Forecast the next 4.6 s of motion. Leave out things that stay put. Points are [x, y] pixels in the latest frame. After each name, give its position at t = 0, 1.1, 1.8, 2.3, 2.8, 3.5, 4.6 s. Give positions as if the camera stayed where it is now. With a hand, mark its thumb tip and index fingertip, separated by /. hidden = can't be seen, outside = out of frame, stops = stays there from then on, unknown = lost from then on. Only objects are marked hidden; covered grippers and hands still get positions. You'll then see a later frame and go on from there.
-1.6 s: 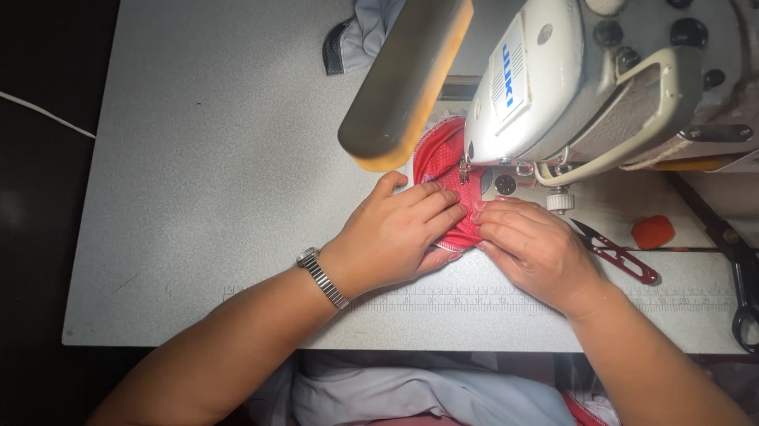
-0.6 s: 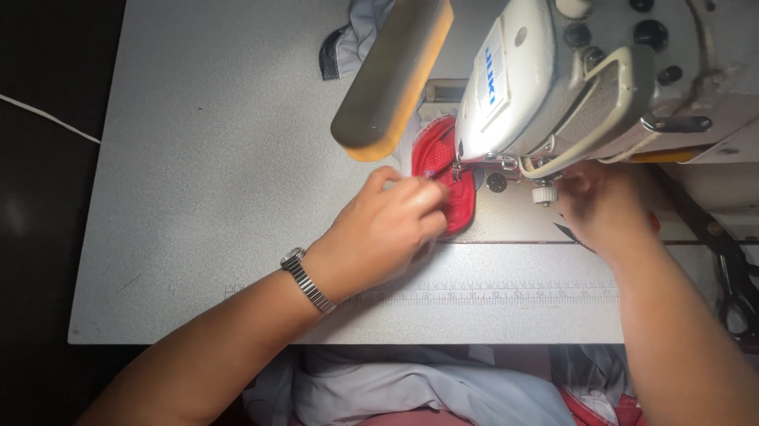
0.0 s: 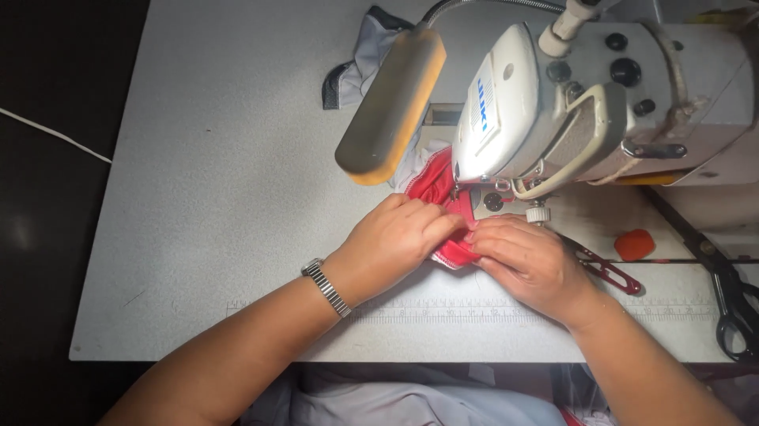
gray garment with red mesh trim: [436, 185] [444, 185] [443, 191] [442, 201] [446, 210] [440, 187] [442, 193]
left hand: [443, 235]/[447, 228] [430, 253]/[449, 220] [451, 282]/[456, 230] [449, 280]/[447, 233] [451, 269]/[446, 221] [453, 242]/[465, 228] [455, 274]/[462, 235]
right hand: [473, 254]/[468, 251] [466, 241]/[462, 237] [465, 257]/[463, 252] [462, 251]/[461, 247] [465, 241]/[463, 236] [470, 261]/[472, 258] [475, 260]/[474, 254]

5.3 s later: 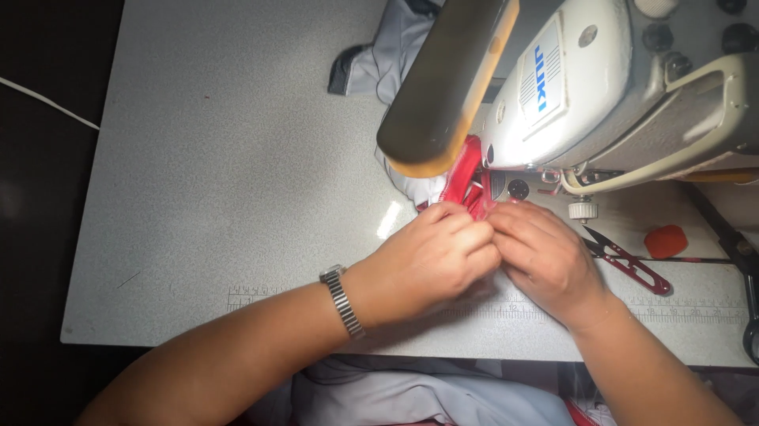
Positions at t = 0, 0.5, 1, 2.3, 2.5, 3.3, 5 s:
gray garment with red mesh trim: [460, 178] [455, 171] [456, 176] [461, 185] [461, 184] [463, 177] [449, 148]
left hand: [488, 254]/[482, 250] [454, 271]/[472, 236] [467, 264]/[474, 232] [480, 278]/[476, 230] [481, 277]/[479, 230] [484, 265]/[477, 211] [495, 256]/[470, 212]
right hand: [482, 242]/[481, 235] [484, 257]/[486, 252] [485, 249]/[485, 246] [485, 257]/[485, 251] [487, 251]/[486, 246] [491, 230]/[487, 226] unknown

